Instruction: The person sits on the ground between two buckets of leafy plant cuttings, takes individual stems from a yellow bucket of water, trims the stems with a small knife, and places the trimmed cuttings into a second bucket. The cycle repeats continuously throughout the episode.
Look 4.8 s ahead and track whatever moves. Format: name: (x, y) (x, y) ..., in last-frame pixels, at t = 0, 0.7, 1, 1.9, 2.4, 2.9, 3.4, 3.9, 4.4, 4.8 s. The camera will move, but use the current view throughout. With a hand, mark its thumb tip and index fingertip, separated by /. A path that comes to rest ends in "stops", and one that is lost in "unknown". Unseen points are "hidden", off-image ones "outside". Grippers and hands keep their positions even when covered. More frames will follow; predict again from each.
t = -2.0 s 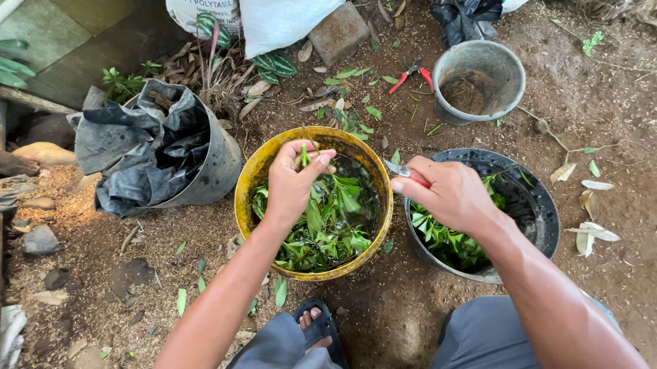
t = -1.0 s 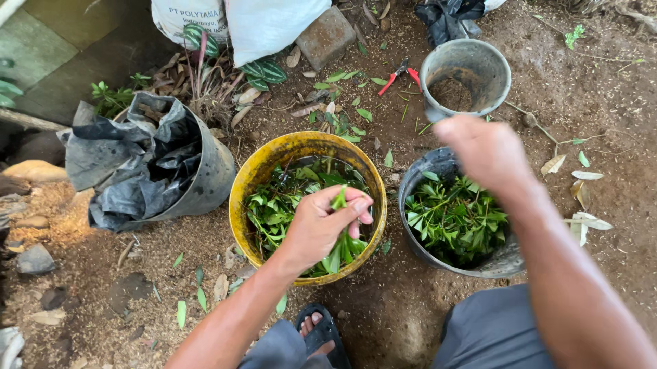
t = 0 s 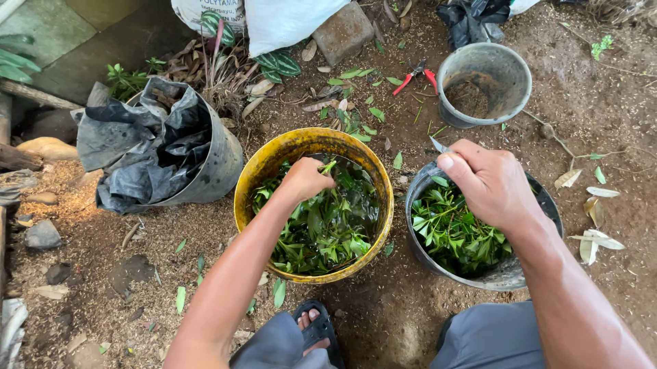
small red-handled knife: (442, 149) (432, 160) (415, 166) (419, 141) (463, 136) (454, 147) (411, 170) (391, 191) (387, 198) (467, 127)
bunch of leafy cuttings: (313, 184) (311, 184) (317, 193) (345, 224) (275, 187) (290, 185) (322, 193) (350, 225) (355, 236) (325, 227)
left hand: (332, 185)/(324, 181) (331, 175)/(324, 176) (329, 160)/(335, 160) (368, 192)/(377, 196) (287, 180)/(288, 177) (292, 177)/(298, 174) (332, 174)/(329, 169) (365, 194)/(373, 191) (372, 204)/(381, 202) (333, 193)/(340, 195)
right hand: (444, 158)/(454, 168) (432, 169)/(442, 177) (416, 176)/(428, 180) (429, 150)/(443, 158) (468, 147)/(463, 155) (454, 157)/(465, 168) (415, 180)/(426, 184) (390, 203)/(414, 201) (386, 213)/(413, 206) (477, 133)/(478, 144)

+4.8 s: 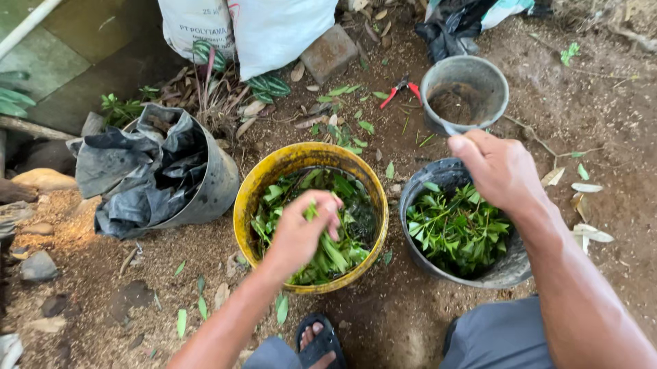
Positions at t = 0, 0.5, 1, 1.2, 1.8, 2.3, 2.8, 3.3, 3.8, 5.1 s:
small red-handled knife: (452, 131) (434, 148) (422, 160) (435, 153) (397, 182) (380, 203) (380, 196) (521, 112) (529, 118) (484, 141)
bunch of leafy cuttings: (323, 236) (273, 196) (278, 198) (286, 186) (332, 226) (351, 244) (347, 238) (446, 223) (455, 224) hidden
left hand: (330, 203)/(337, 205) (294, 186)/(293, 185) (294, 186)/(296, 187) (302, 181)/(301, 175) (337, 187)/(344, 186) (368, 208)/(377, 207) (367, 206)/(373, 207) (461, 211)/(435, 169) (300, 193)/(293, 191) (338, 236)/(325, 223)
right hand: (461, 137)/(464, 147) (438, 159)/(444, 163) (425, 168)/(436, 175) (440, 162)/(447, 171) (396, 193)/(413, 192) (378, 217)/(406, 209) (384, 199)/(406, 195) (525, 118)/(502, 136) (531, 126)/(509, 147) (486, 146)/(477, 158)

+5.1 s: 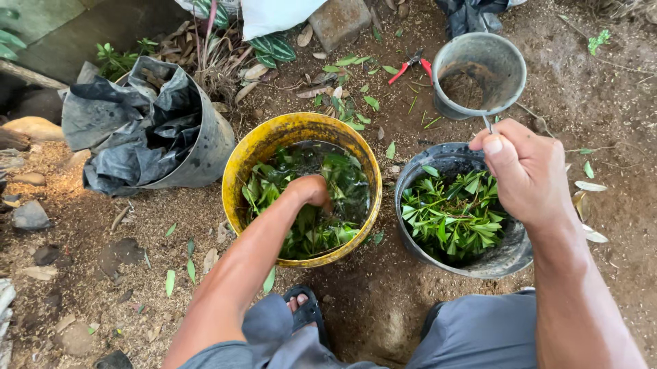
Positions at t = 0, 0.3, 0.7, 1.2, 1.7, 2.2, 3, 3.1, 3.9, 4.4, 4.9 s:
small red-handled knife: (489, 128) (503, 125) (487, 126) (475, 129) (471, 134) (454, 145) (377, 174) (376, 177) (439, 135) (438, 140) (387, 185)
handful of wet leafy stems: (326, 205) (318, 179) (311, 156) (327, 179) (327, 179) hidden hidden hidden hidden hidden hidden
bunch of leafy cuttings: hidden hidden hidden hidden hidden (341, 196) (335, 205) (335, 208) (294, 197) (298, 195) (320, 185)
left hand: (330, 214)/(319, 199) (316, 204)/(296, 189) (315, 183)/(296, 150) (316, 172)/(300, 163) (316, 177)/(307, 153) (355, 181)/(352, 181) (347, 177)/(358, 177) (351, 180)/(362, 181) (309, 201)/(300, 186) (298, 182)/(291, 182) (325, 166)/(324, 166)
right hand: (490, 134)/(479, 146) (500, 133)/(486, 145) (487, 134)/(475, 147) (474, 136)/(466, 149) (470, 144)/(463, 154) (452, 154)/(450, 158) (372, 187)/(400, 188) (369, 188)/(397, 187) (446, 147)/(449, 158) (439, 150)/(450, 161) (369, 209)/(378, 180)

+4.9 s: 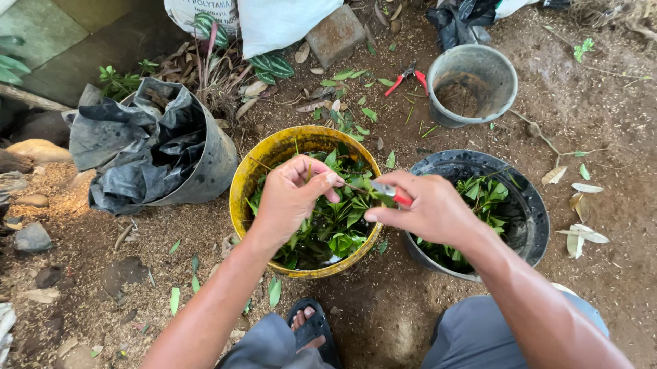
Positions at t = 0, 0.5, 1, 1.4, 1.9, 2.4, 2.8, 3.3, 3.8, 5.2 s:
small red-handled knife: (392, 193) (389, 195) (389, 182) (382, 188) (458, 133) (446, 143) (401, 169) (390, 184) (381, 195) (413, 167)
bunch of leafy cuttings: (326, 195) (348, 208) (343, 217) (344, 220) (296, 194) (299, 212) (324, 206) (342, 226) (344, 231) (346, 210)
left hand: (331, 176)/(330, 177) (352, 170)/(352, 162) (355, 178)/(363, 177) (365, 190)/(374, 195) (311, 171)/(308, 172) (312, 204)/(308, 202) (321, 169)/(320, 170) (356, 192)/(362, 184) (362, 198)/(366, 202) (367, 190)/(365, 190)
right hand: (376, 216)/(383, 188) (370, 206)/(373, 205) (384, 196)/(389, 185) (380, 199)/(401, 198) (469, 140)/(454, 153) (452, 153)/(442, 159) (408, 177)/(409, 179) (390, 193)/(398, 191) (382, 200)/(399, 196) (416, 176)/(419, 177)

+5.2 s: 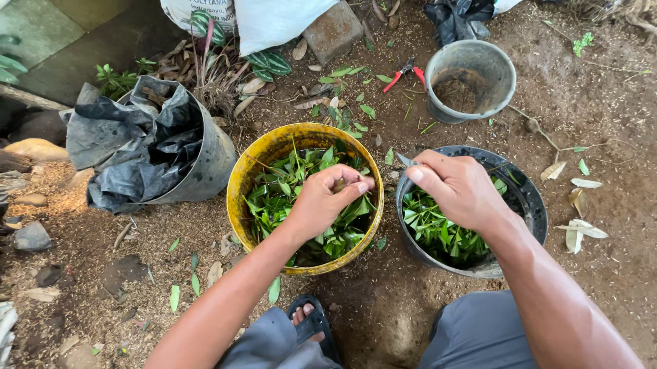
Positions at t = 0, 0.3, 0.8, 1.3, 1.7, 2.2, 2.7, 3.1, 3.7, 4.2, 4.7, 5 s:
small red-handled knife: (410, 163) (388, 185) (384, 192) (449, 134) (443, 140) (392, 187) (401, 184) (419, 166) (402, 182) (379, 185) (460, 115) (433, 140)
bunch of leafy cuttings: (344, 207) (344, 220) (346, 225) (317, 209) (324, 221) (319, 191) (318, 197) (336, 201) (323, 197) (346, 231) (314, 224) (325, 200)
left hand: (364, 187)/(363, 187) (364, 192)/(371, 192) (369, 198)/(377, 201) (338, 205)/(335, 198) (345, 221)/(334, 215) (322, 159)/(326, 168) (330, 171)/(331, 158) (356, 187)/(360, 178) (318, 157)/(329, 150) (361, 186)/(373, 193) (333, 177)/(339, 182) (342, 180)/(340, 175)
right hand: (413, 172)/(416, 173) (391, 196)/(404, 191) (385, 195)/(411, 191) (457, 143)/(453, 151) (446, 151)/(453, 158) (371, 208)/(380, 195) (383, 199)/(397, 207) (390, 185)/(387, 185) (380, 193)/(385, 191) (375, 197)/(395, 191) (457, 128)/(450, 137) (440, 150)/(436, 152)

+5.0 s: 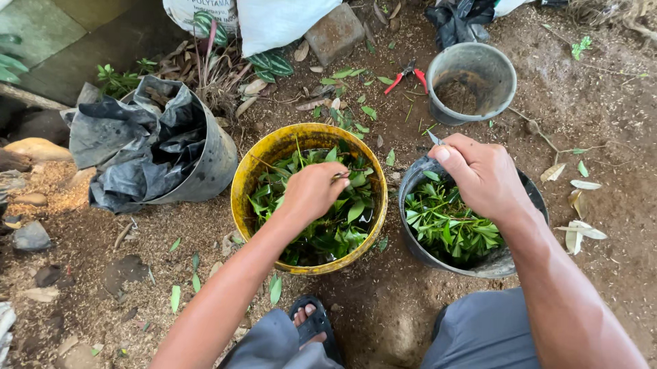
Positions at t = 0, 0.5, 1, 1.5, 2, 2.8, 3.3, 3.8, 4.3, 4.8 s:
small red-handled knife: (436, 140) (439, 144) (402, 171) (386, 188) (492, 99) (438, 142) (406, 162) (385, 174) (374, 181) (375, 189)
bunch of leafy cuttings: (327, 201) (332, 190) (340, 212) (347, 229) (327, 226) (344, 196) (312, 190) (312, 194) (336, 217) (343, 226)
left hand: (345, 180)/(342, 176) (348, 163)/(349, 160) (353, 171)/(354, 170) (367, 187)/(379, 188) (343, 190)/(349, 191) (361, 175)/(361, 170) (318, 156)/(321, 152) (318, 160)/(321, 157) (345, 176)/(353, 177) (358, 192)/(366, 194)
right hand: (443, 151)/(439, 153) (442, 153)/(441, 158) (402, 181)/(407, 174) (381, 203)/(408, 196) (473, 117)/(472, 127) (442, 151)/(445, 156) (411, 171)/(417, 174) (389, 183)/(403, 187) (371, 193)/(386, 188) (372, 202)/(396, 198)

